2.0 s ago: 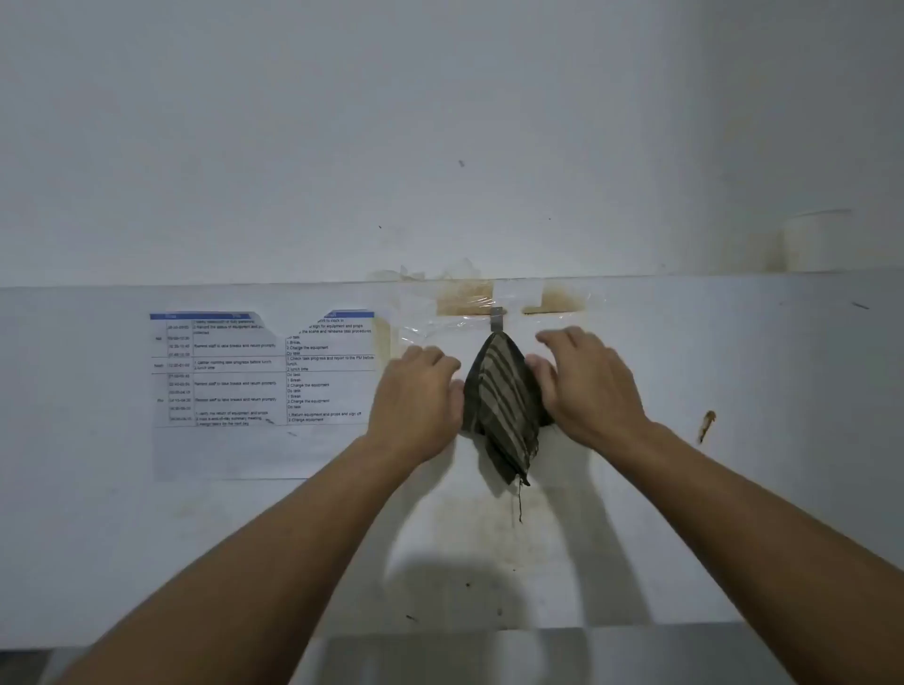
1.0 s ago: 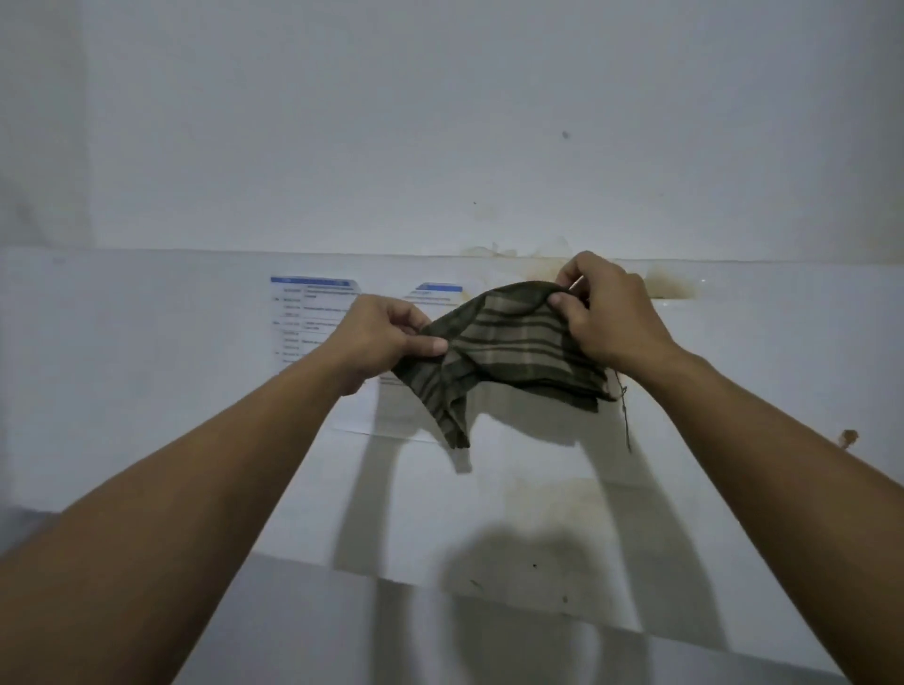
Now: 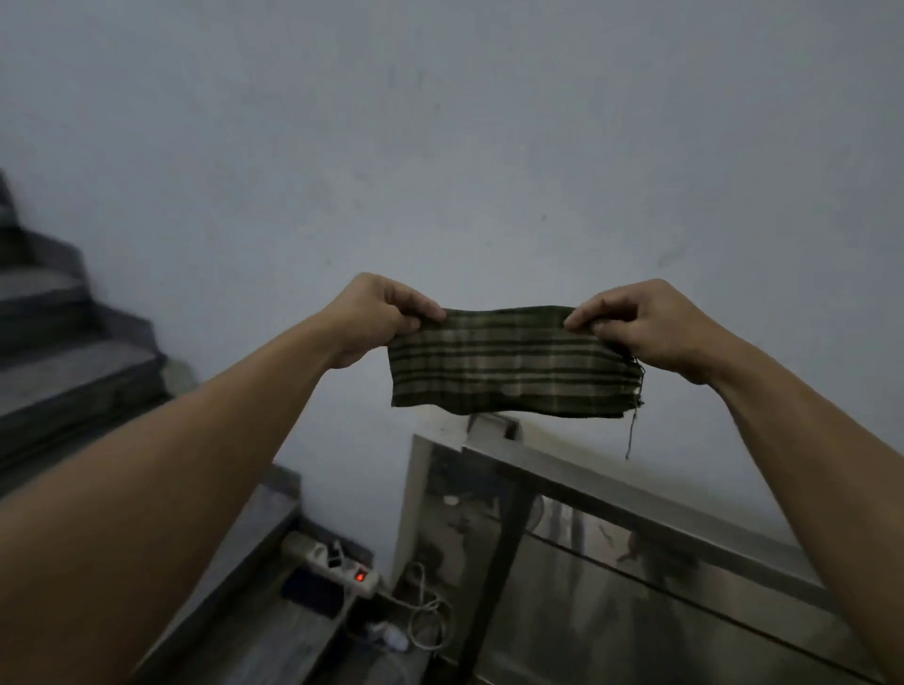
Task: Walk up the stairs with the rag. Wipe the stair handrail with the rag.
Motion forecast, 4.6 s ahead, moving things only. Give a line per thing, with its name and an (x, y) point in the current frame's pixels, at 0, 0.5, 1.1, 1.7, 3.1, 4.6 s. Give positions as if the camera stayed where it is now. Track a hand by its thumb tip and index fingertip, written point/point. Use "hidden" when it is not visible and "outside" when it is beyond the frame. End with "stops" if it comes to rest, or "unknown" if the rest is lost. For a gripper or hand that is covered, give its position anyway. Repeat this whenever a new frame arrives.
green plaid rag: (511, 362) (71, 337) outside outside hidden hidden
left hand: (411, 324)/(435, 323) outside outside unknown
right hand: (598, 331)/(569, 331) (151, 293)/(118, 272) outside outside unknown

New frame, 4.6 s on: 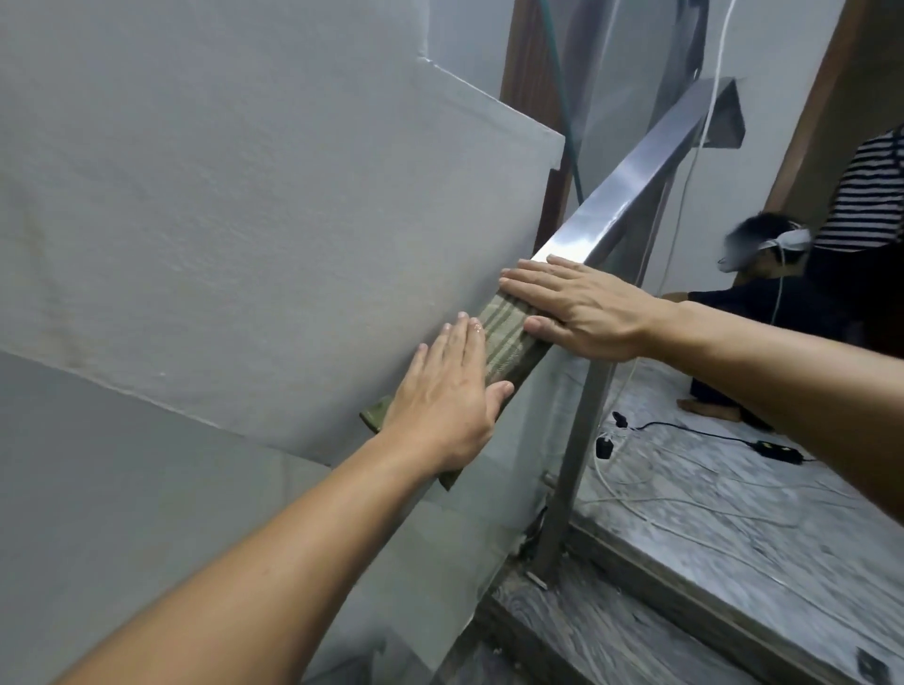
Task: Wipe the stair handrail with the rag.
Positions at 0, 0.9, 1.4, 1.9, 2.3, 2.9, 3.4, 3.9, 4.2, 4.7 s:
green plaid rag: (497, 343) outside outside hidden hidden hidden hidden hidden hidden hidden
left hand: (505, 375)/(472, 314) outside outside unknown
right hand: (523, 318)/(502, 276) outside/(204, 596) outside unknown

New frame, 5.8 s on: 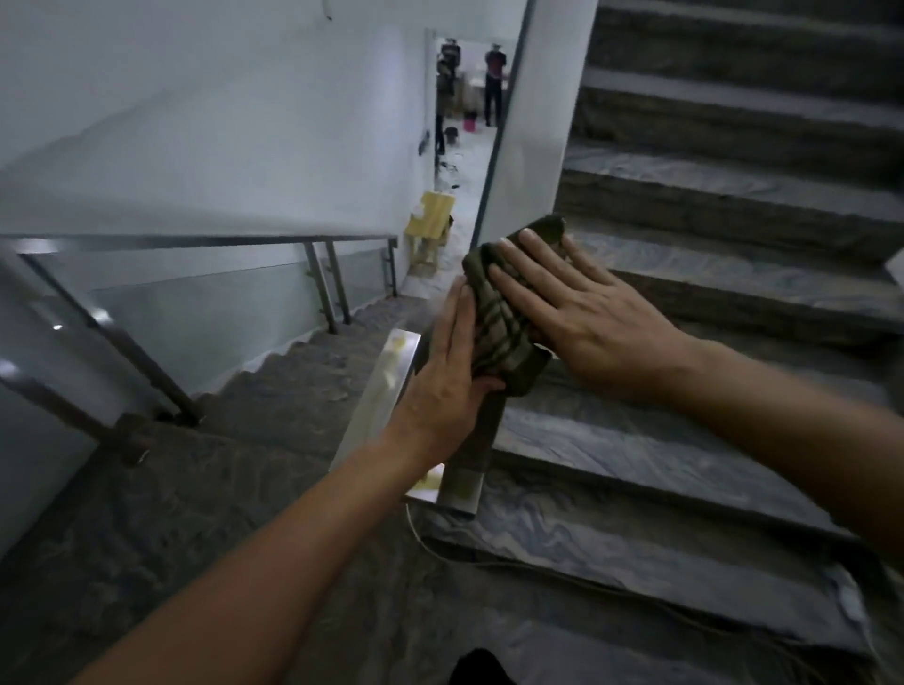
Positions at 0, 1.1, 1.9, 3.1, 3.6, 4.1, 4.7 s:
green plaid rag: (503, 318) (451, 442) (415, 471) (370, 447) (371, 435) (382, 399) (391, 373)
left hand: (501, 365)/(462, 284) (397, 443)/(438, 419) (378, 469)/(399, 455) (379, 418)/(388, 399) (381, 401)/(395, 371) (391, 371)/(418, 348) (399, 346)/(408, 335)
right hand: (533, 322)/(497, 263) (468, 481)/(481, 424) (421, 490)/(455, 468) (352, 481)/(382, 459) (342, 471)/(377, 454) (346, 429)/(383, 420) (355, 401)/(389, 378)

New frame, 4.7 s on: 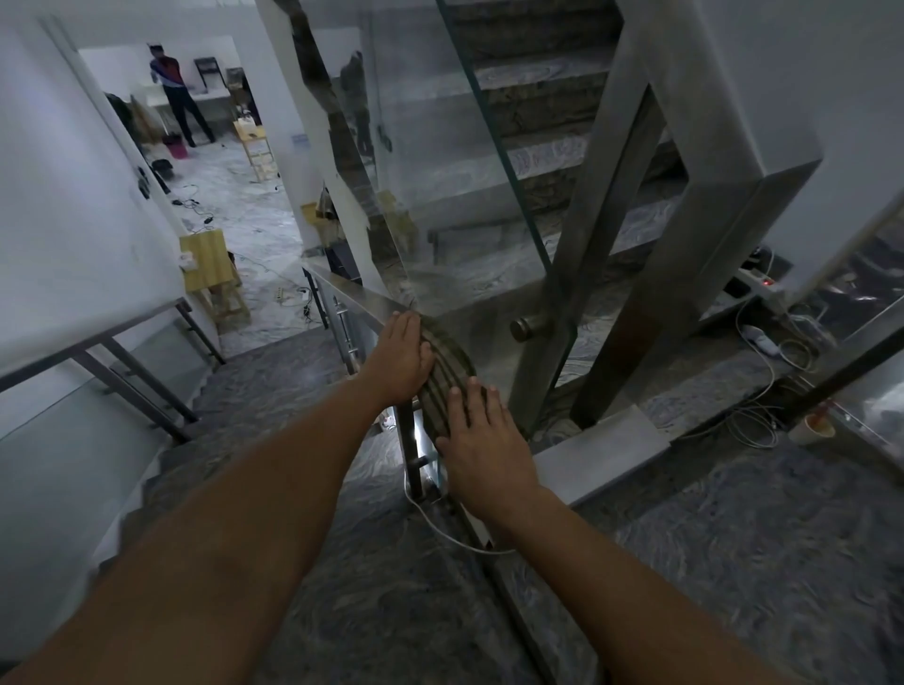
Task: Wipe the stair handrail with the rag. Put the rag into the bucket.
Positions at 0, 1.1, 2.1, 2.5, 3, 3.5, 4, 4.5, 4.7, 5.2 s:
green plaid rag: (444, 379) (546, 477) (638, 449) (656, 452) (726, 437) (781, 433) outside outside outside outside
left hand: (426, 344)/(412, 331) (538, 493)/(485, 427) (631, 483)/(619, 426) (639, 476)/(629, 426) (687, 450)/(684, 418) (735, 412)/(728, 403) (871, 395)/(866, 395) outside outside outside
right hand: (439, 437)/(456, 383) (598, 507)/(586, 452) (663, 453)/(640, 417) (680, 447)/(662, 425) (772, 444)/(745, 417) (840, 447)/(822, 438) outside outside outside outside

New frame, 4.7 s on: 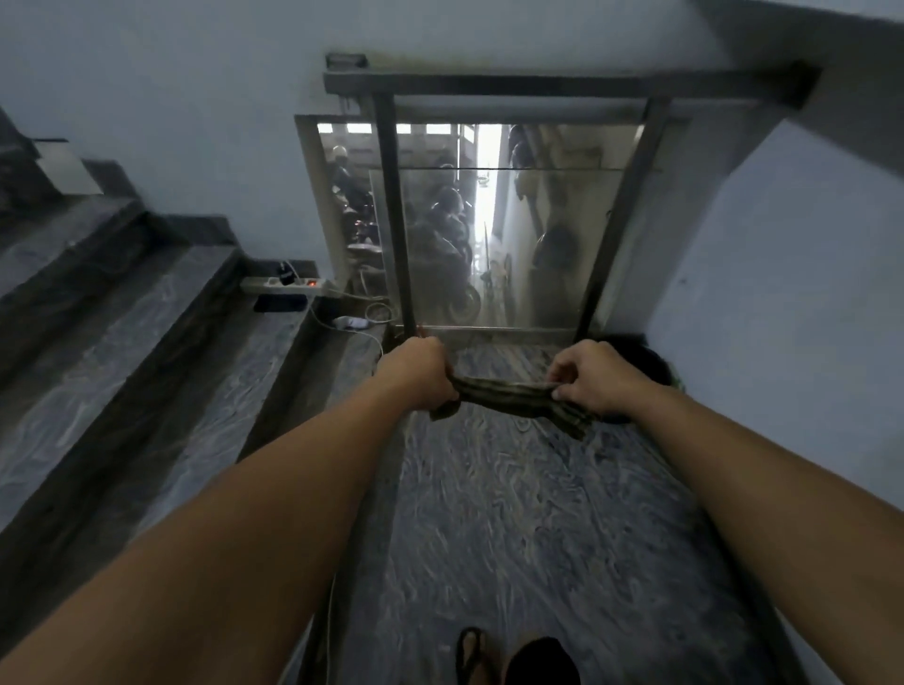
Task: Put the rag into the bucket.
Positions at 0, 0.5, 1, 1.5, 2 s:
green plaid rag: (506, 397) (600, 357) (637, 317) (624, 347) (613, 373)
left hand: (456, 388)/(449, 385) (560, 350)/(548, 345) (605, 309)/(595, 309) (604, 341)/(600, 340) (599, 360)/(594, 353)
right hand: (552, 398)/(546, 391) (639, 363)/(634, 357) (674, 320)/(666, 318) (646, 354)/(643, 351) (648, 379)/(644, 375)

